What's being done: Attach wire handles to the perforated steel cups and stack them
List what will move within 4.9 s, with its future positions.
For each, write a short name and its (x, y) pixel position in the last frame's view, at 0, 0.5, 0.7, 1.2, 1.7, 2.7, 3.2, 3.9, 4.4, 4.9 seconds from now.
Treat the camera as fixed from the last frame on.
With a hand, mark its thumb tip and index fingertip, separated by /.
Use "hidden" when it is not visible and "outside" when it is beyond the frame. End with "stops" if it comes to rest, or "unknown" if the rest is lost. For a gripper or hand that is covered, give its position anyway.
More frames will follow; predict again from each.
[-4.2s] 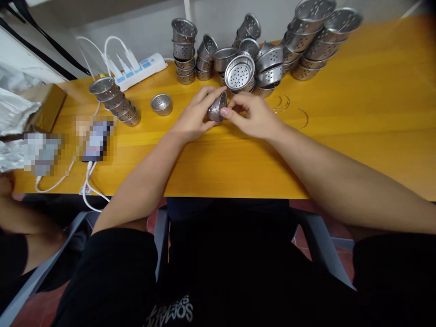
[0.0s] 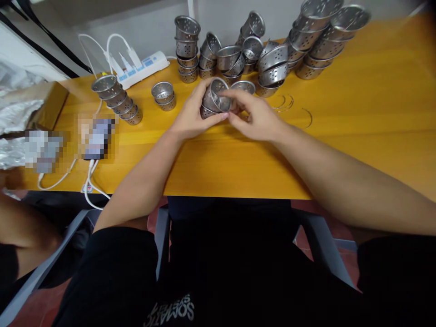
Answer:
perforated steel cup: (219, 94) (218, 103) (218, 104) (219, 108) (209, 91) (197, 76) (159, 83) (164, 83) stops
perforated steel cup: (209, 109) (208, 114) (209, 114) (209, 115) (204, 107) (219, 105) (233, 96) (232, 98) (231, 99) (215, 104)
left hand: (225, 122)/(220, 80) (221, 126)/(223, 90) (221, 128)/(223, 92) (220, 129)/(223, 98) (218, 104)/(211, 83) (199, 87)/(192, 70) (168, 83)/(154, 72) (171, 87)/(160, 73) (188, 86)/(176, 61) (224, 121)/(220, 83)
right hand: (218, 122)/(214, 105) (222, 124)/(220, 116) (219, 128)/(219, 114) (220, 126)/(229, 117) (224, 124)/(225, 110) (216, 121)/(216, 104) (226, 113)/(228, 92) (223, 115)/(231, 97) (222, 115)/(229, 99) (215, 125)/(220, 114)

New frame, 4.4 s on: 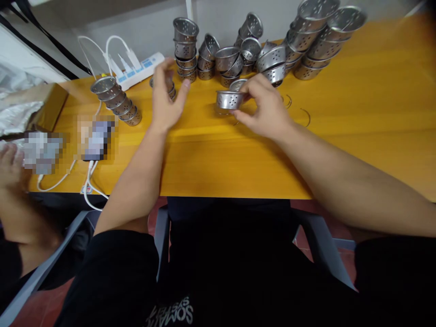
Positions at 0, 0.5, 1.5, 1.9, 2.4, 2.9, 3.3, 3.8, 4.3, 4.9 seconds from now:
perforated steel cup: (230, 100) (214, 105) (212, 99) (170, 71) (156, 73) (157, 76) stops
perforated steel cup: (239, 85) (239, 85) (239, 85) (239, 85) (239, 85) (239, 85) (240, 91) (221, 94) (218, 108) (218, 107)
left hand: (187, 88)/(175, 63) (223, 122)/(218, 84) (218, 121)/(220, 85) (181, 84)/(160, 58) (155, 83)/(143, 62) (164, 81)/(144, 67) (160, 90)/(135, 51) (222, 119)/(216, 72) (225, 128)/(225, 90) (223, 127)/(227, 90)
right hand: (221, 116)/(227, 100) (214, 125)/(219, 115) (219, 113)/(223, 103) (222, 124)/(229, 117) (223, 128)/(231, 122) (224, 128)/(231, 123) (231, 111)/(237, 99) (224, 110)/(224, 110) (225, 127)/(215, 113) (216, 125)/(219, 115)

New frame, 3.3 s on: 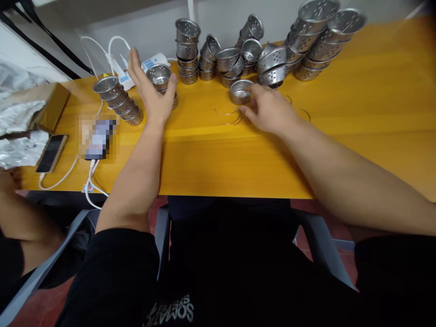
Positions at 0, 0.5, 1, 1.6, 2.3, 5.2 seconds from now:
perforated steel cup: (242, 92) (224, 94) (220, 108) (220, 107) (215, 107) (157, 70)
left hand: (163, 90)/(138, 51) (223, 119)/(218, 73) (227, 128)/(226, 90) (224, 127)/(228, 90) (220, 126)/(222, 86) unknown
right hand: (233, 111)/(239, 100) (225, 111)/(226, 111) (226, 127)/(216, 113) (217, 125)/(221, 115) (217, 135)/(217, 119) (221, 131)/(228, 124)

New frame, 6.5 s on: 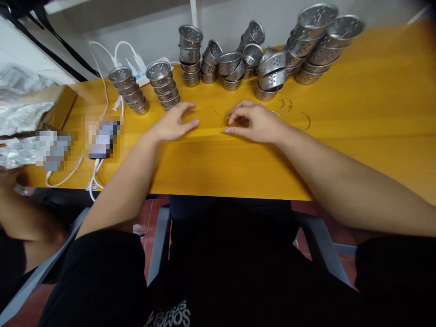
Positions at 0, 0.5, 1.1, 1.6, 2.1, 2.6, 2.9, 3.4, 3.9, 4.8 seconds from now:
perforated steel cup: (170, 98) (155, 91) (156, 96) stops
perforated steel cup: (171, 105) (158, 99) (159, 103) stops
perforated steel cup: (167, 92) (152, 85) (152, 89) stops
perforated steel cup: (164, 84) (148, 78) stops
perforated steel cup: (160, 73) (143, 69) stops
perforated steel cup: (272, 63) (272, 63) (272, 63) (272, 63) (275, 71) (275, 65) (279, 58) (276, 60) (224, 96) (218, 111)
left hand: (197, 124)/(196, 108) (183, 111)/(177, 97) (210, 128)/(206, 111) (208, 127)/(205, 109) (210, 129)/(206, 111) (210, 130)/(207, 111) (211, 128)/(207, 110) (212, 129)/(208, 111) (228, 121)/(219, 79) (226, 126)/(228, 94)
right hand: (219, 135)/(228, 128) (220, 134)/(229, 127) (227, 122)/(233, 113) (256, 92)/(280, 43) (261, 90)/(277, 61) (261, 82)/(269, 74) (263, 78)/(267, 74) (258, 78)/(265, 80) (221, 116)/(224, 114) (215, 127)/(221, 118)

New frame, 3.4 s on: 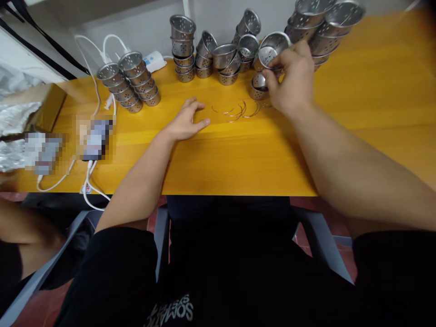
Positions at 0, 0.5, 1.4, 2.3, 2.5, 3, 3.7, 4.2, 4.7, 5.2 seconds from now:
perforated steel cup: (274, 50) (219, 89) (213, 106) (214, 106) (211, 107) (201, 101) (188, 101) (184, 99) stops
perforated steel cup: (260, 82) (260, 82) (260, 82) (260, 82) (260, 82) (260, 82) (265, 81) (265, 75) (215, 93) (215, 101)
left hand: (208, 126)/(204, 107) (224, 117)/(214, 73) (223, 123)/(224, 89) (223, 122)/(223, 94) (223, 125)/(218, 94) (213, 115)/(201, 88) (204, 111)/(186, 84) (207, 112)/(197, 79) (223, 121)/(217, 78) (221, 122)/(224, 86)
right hand: (255, 71)/(262, 73) (217, 112)/(220, 110) (211, 124)/(217, 115) (209, 120)/(223, 114) (213, 127)/(223, 116) (217, 131)/(225, 118) (260, 88)/(262, 71) (261, 88)/(261, 78) (218, 115)/(220, 112) (214, 123)/(216, 117)

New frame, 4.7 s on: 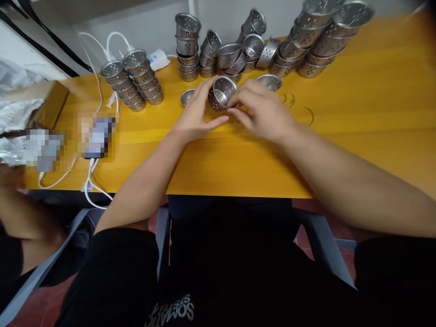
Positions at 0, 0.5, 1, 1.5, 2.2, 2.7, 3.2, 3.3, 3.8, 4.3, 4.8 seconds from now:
perforated steel cup: (222, 93) (221, 101) (221, 105) (217, 103) (200, 94) (189, 89) (190, 91) stops
perforated steel cup: (270, 84) (270, 84) (270, 84) (270, 84) (270, 84) (270, 84) (270, 84) (270, 84) (270, 84) (264, 88) (256, 74)
left hand: (226, 121)/(222, 77) (225, 122)/(228, 86) (221, 122)/(228, 94) (220, 120)/(225, 88) unknown
right hand: (223, 115)/(224, 112) (219, 122)/(220, 117) (221, 118)/(220, 108) (222, 111)/(228, 108) (227, 114)/(236, 114) (228, 117)/(233, 115) (227, 117)/(234, 117) (225, 117)/(233, 118) (225, 118)/(234, 118) (240, 97)/(245, 90) (245, 88)/(243, 93)

